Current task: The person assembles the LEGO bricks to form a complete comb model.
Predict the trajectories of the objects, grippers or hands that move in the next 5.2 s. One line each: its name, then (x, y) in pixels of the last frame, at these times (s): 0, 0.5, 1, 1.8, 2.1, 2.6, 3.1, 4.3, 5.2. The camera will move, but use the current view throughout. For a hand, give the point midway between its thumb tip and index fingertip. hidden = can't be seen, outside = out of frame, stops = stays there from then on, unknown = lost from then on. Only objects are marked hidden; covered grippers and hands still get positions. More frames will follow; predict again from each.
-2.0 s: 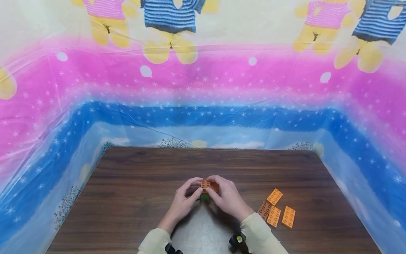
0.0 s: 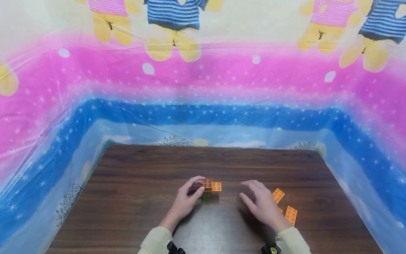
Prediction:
orange 2x4 LEGO brick: (278, 195) (278, 195) (278, 195) (276, 198) (275, 197) (276, 195) (276, 193) (260, 188) (246, 184)
right hand: (234, 186) (260, 186) (272, 192) (268, 194) (268, 195) (268, 193) (268, 190) (253, 184) (240, 181)

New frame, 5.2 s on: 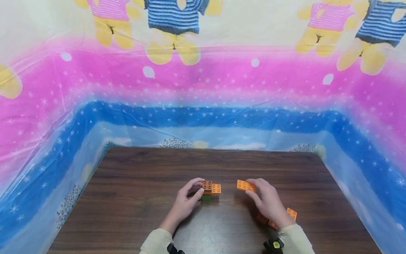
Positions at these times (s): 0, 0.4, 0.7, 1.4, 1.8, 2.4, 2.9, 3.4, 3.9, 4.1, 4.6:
orange 2x4 LEGO brick: (246, 186) (238, 184) (235, 184) (225, 182) (220, 183) (214, 183) stops
right hand: (240, 183) (234, 182) (230, 182) (220, 181) (215, 181) (210, 181) stops

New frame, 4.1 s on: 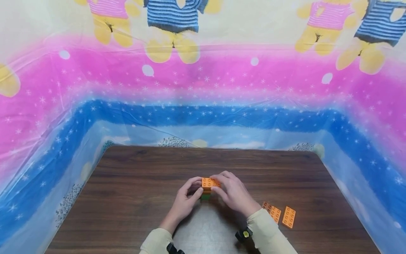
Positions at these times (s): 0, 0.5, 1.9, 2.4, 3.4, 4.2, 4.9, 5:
right hand: (206, 180) (206, 180) (205, 181) (205, 181) (223, 181) (245, 187) (255, 194) (256, 196)

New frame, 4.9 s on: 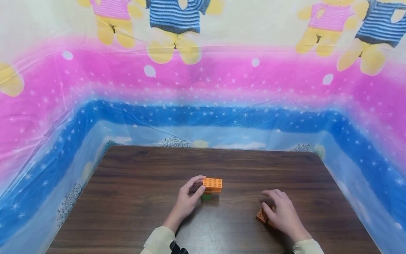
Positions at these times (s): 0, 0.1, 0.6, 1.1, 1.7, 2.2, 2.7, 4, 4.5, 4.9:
brown 2x2 LEGO brick: (268, 206) (268, 206) (268, 206) (266, 207) (265, 205) (266, 204) (265, 201) (249, 194) (242, 189) (236, 185)
right hand: (256, 194) (257, 196) (258, 202) (257, 201) (254, 201) (256, 201) (256, 197) (239, 191) (233, 187) (227, 183)

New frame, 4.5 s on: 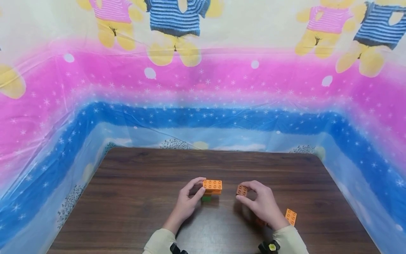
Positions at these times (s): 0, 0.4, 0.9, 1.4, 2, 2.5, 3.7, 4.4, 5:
brown 2x2 LEGO brick: (242, 190) (236, 186) (230, 183) (223, 182) (216, 181) (212, 181) (210, 181) stops
right hand: (233, 188) (227, 184) (221, 181) (214, 179) (209, 179) (205, 179) stops

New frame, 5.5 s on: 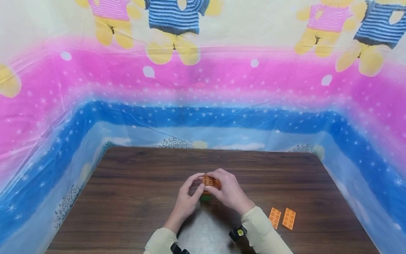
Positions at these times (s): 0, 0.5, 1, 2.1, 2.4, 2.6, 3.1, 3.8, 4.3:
right hand: (201, 178) (204, 177) (204, 178) (204, 178) (207, 177) (215, 176) (235, 187) (261, 204) (266, 212)

